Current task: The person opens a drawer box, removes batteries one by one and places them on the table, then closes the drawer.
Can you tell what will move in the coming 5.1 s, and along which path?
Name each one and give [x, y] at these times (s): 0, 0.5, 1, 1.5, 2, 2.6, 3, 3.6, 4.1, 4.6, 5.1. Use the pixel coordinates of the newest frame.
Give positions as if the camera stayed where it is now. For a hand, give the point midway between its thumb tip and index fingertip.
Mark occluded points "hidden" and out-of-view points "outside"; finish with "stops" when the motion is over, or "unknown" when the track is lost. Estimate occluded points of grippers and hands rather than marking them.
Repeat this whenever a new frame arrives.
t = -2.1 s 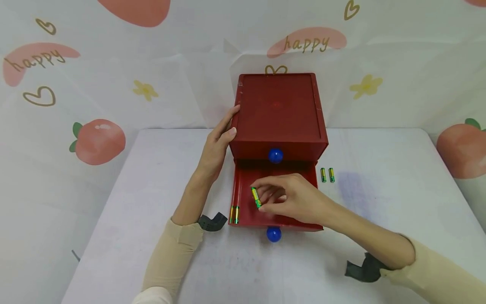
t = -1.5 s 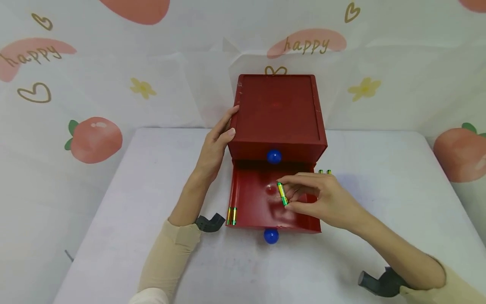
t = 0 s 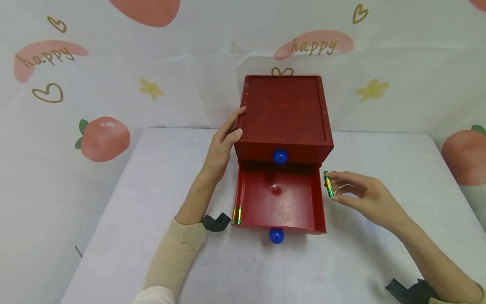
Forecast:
green and gold battery: [330, 187] [333, 190] [332, 194] [331, 196] [331, 198] stops
right hand: [331, 191] [334, 192] [333, 195] [332, 198] [331, 201] [331, 200] [331, 197] [338, 185] [340, 184] [334, 188] [321, 193]

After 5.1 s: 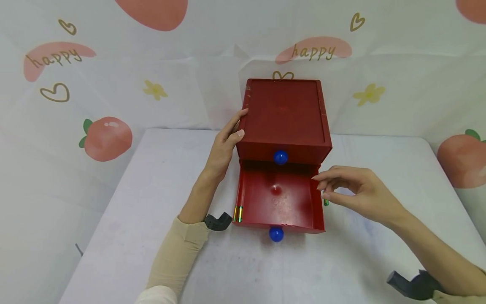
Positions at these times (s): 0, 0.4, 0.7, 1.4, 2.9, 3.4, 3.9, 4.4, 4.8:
right hand: [320, 192] [305, 194] [291, 197] [267, 206] [246, 214] [240, 217] stops

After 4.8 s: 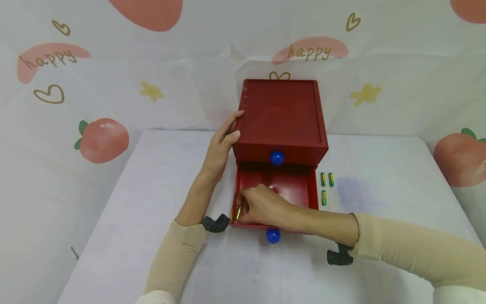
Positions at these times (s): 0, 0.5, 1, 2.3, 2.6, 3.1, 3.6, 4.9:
green and gold battery: [238, 213] [237, 213] [237, 212] [240, 204] [241, 204] [244, 205] [251, 200] [284, 193]
right hand: [235, 218] [234, 216] [235, 217] [236, 210] [237, 210] [240, 210] [248, 205] [283, 198]

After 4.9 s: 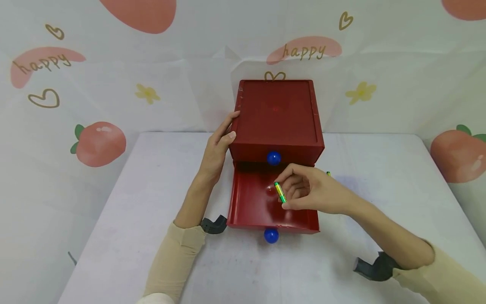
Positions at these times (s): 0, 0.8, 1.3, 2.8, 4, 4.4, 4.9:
green and gold battery: [280, 193] [308, 183] [327, 181] [336, 190] [332, 196] stops
right hand: [280, 198] [308, 187] [327, 186] [337, 194] [333, 201] stops

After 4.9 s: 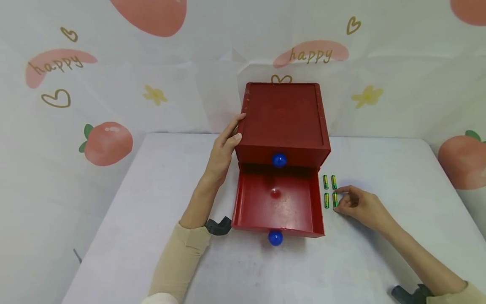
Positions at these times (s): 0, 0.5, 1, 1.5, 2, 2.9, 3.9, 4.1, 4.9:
right hand: [337, 203] [339, 204] [330, 217] [320, 229] [301, 244] [303, 259] [280, 254] [275, 254] [265, 244]

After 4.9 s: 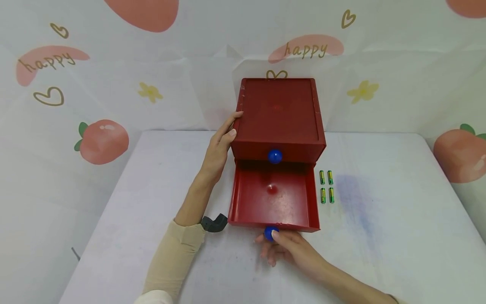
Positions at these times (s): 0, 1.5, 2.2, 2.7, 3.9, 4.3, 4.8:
red drawer with blue knob: [274, 198] [276, 187] [276, 181] [275, 176] [276, 168] stops
right hand: [262, 239] [267, 217] [266, 204] [266, 193] [266, 179] [264, 178] [261, 187]

